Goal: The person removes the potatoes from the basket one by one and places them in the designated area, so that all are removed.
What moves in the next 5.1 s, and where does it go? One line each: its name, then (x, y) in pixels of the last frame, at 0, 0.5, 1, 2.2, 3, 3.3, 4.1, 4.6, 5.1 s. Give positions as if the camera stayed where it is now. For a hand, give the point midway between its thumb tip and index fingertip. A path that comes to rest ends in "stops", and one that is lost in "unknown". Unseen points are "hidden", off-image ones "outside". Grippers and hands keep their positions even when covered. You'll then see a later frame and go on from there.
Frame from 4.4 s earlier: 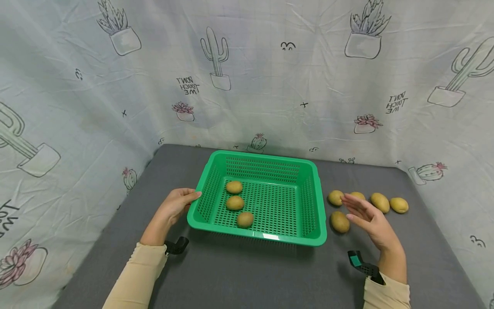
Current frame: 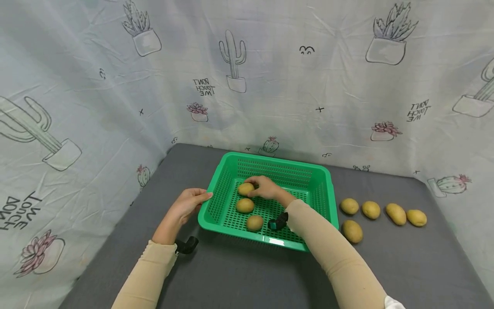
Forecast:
yellow potato: (246, 189) (247, 178) (249, 164) (277, 161) (332, 189) (351, 205) (375, 221) (379, 231) (377, 232)
right hand: (242, 189) (243, 179) (245, 164) (275, 161) (334, 190) (352, 206) (375, 220) (377, 230) (375, 231)

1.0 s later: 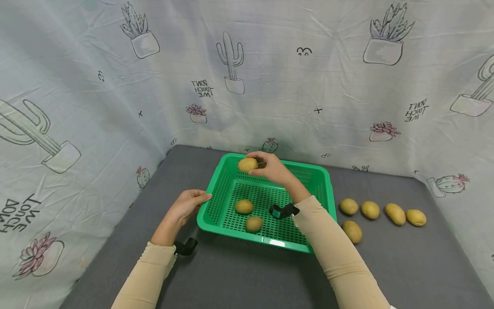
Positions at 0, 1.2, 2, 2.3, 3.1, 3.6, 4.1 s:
yellow potato: (248, 165) (275, 162) (330, 189) (349, 205) (374, 221) (378, 231) (376, 232)
right hand: (244, 165) (273, 162) (333, 190) (350, 207) (374, 220) (376, 231) (374, 231)

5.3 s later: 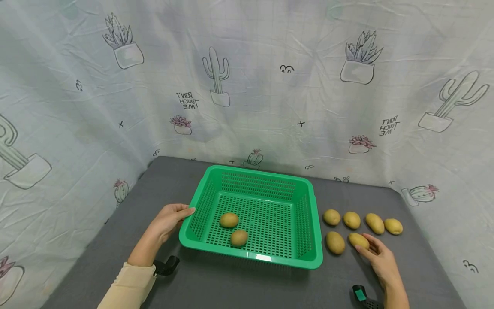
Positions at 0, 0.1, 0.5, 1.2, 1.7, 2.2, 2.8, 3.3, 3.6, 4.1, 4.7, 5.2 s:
right hand: (360, 241) (360, 240) (366, 238) (353, 225) (329, 223) (296, 202) (251, 174) (228, 184) (225, 195) (224, 210) (223, 218) (223, 222)

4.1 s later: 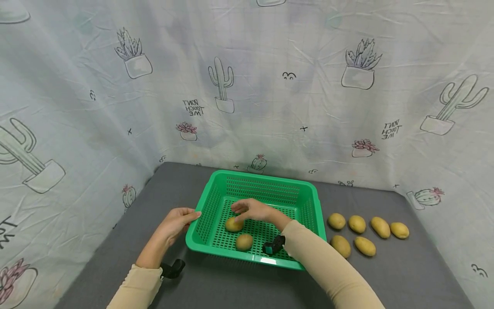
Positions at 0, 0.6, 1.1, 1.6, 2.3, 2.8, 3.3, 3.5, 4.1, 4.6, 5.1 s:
yellow potato: (234, 225) (234, 224) (234, 224) (236, 221) (241, 204) (247, 191) (255, 181) (258, 178) (269, 171) (288, 171) (322, 180)
right hand: (229, 214) (228, 222) (228, 226) (230, 223) (236, 205) (242, 193) (249, 180) (251, 178) (264, 170) (285, 169) (319, 179)

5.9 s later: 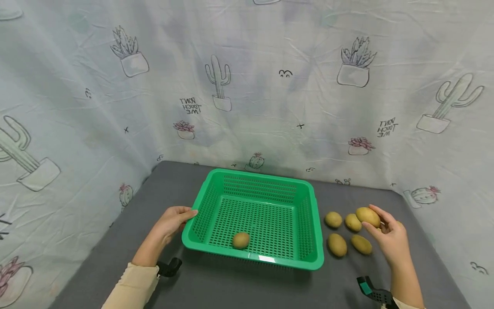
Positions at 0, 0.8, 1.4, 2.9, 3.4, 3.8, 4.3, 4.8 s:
yellow potato: (367, 217) (386, 242) (384, 248) stops
right hand: (365, 214) (386, 239) (383, 245) (394, 246) (395, 233) (373, 222) (334, 215) (296, 192)

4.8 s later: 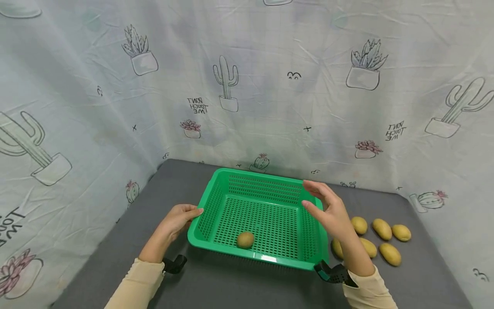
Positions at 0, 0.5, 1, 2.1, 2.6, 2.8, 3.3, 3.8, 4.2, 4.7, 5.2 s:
round brownish potato: (245, 240) (245, 240) (245, 240) (245, 240) (245, 240) (245, 240) (244, 239) (246, 231) (248, 215) (250, 206) (255, 189)
right hand: (303, 194) (273, 173) (245, 182) (240, 234) (239, 243) (238, 245) (237, 244) (240, 234) (243, 217) (243, 207) (250, 191)

